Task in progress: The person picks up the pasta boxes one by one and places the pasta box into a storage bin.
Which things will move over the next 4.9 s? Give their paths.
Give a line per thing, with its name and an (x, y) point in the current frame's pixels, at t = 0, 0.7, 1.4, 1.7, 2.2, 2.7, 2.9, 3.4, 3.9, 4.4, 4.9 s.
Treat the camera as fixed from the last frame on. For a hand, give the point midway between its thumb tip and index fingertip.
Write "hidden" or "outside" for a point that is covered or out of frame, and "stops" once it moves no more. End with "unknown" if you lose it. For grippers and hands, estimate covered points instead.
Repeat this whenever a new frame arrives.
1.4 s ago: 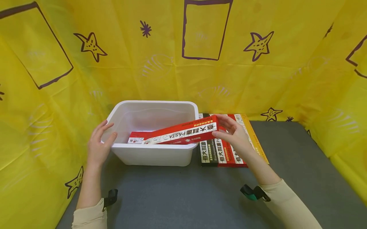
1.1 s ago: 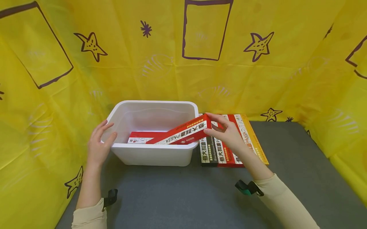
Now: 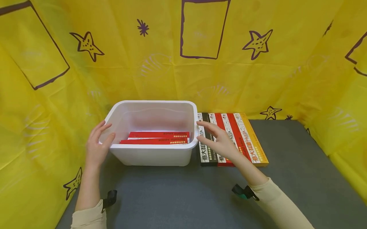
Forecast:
right hand: (196, 131) (218, 138) (236, 143) (243, 144) (252, 147) (257, 152) (256, 155) (254, 157) stops

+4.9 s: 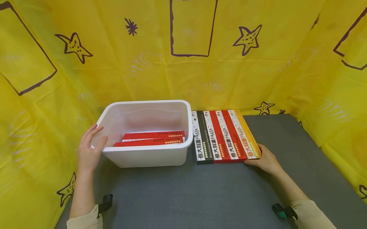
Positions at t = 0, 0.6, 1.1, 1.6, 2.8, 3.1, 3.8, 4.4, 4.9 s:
yellow pasta box: (244, 133) (247, 131) (251, 128) (254, 125) (210, 120) (199, 122) (181, 126) (176, 127) (175, 124)
right hand: (249, 153) (257, 146) (263, 139) (269, 137) (239, 129) (226, 129) (202, 122) (196, 120) (194, 116)

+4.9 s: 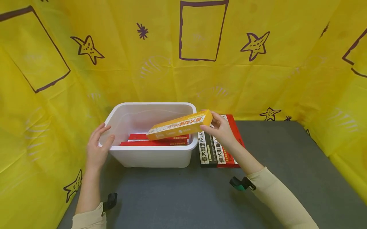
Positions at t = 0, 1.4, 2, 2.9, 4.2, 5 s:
yellow pasta box: (180, 126) (163, 127) (158, 133) stops
right hand: (200, 119) (192, 119) (201, 124) (227, 134) (240, 155) (236, 157)

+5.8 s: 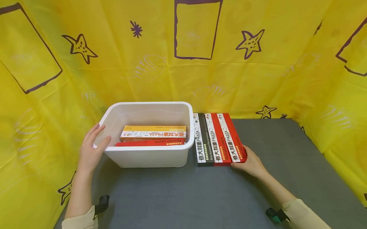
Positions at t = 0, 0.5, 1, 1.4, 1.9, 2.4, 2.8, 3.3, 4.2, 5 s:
red pasta box: (232, 137) (233, 135) (236, 133) (239, 131) (242, 128) (236, 120) (224, 119) (200, 130) (184, 133) (177, 134)
right hand: (235, 155) (238, 150) (244, 144) (247, 141) (253, 137) (254, 132) (248, 130) (231, 134) (219, 124) (203, 123)

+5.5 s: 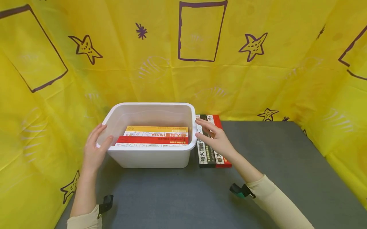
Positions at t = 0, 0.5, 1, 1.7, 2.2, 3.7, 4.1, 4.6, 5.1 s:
red pasta box: (221, 156) (221, 156) (221, 156) (221, 156) (220, 137) (221, 138) (222, 138) (223, 138) (224, 135)
right hand: (195, 128) (204, 133) (214, 139) (221, 148) (221, 153) (220, 154) (223, 152) (225, 149) (227, 148)

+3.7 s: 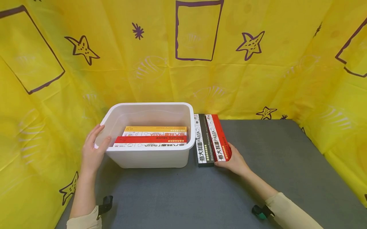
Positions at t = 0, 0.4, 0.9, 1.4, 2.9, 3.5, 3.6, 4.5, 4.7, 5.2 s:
red pasta box: (218, 137) (219, 137) (220, 136) (221, 135) (215, 122) (199, 126) (197, 126) (185, 125) (184, 125) (180, 124)
right hand: (219, 153) (222, 151) (223, 148) (226, 147) (234, 134) (221, 132) (220, 131) (207, 122) (205, 122) (205, 117)

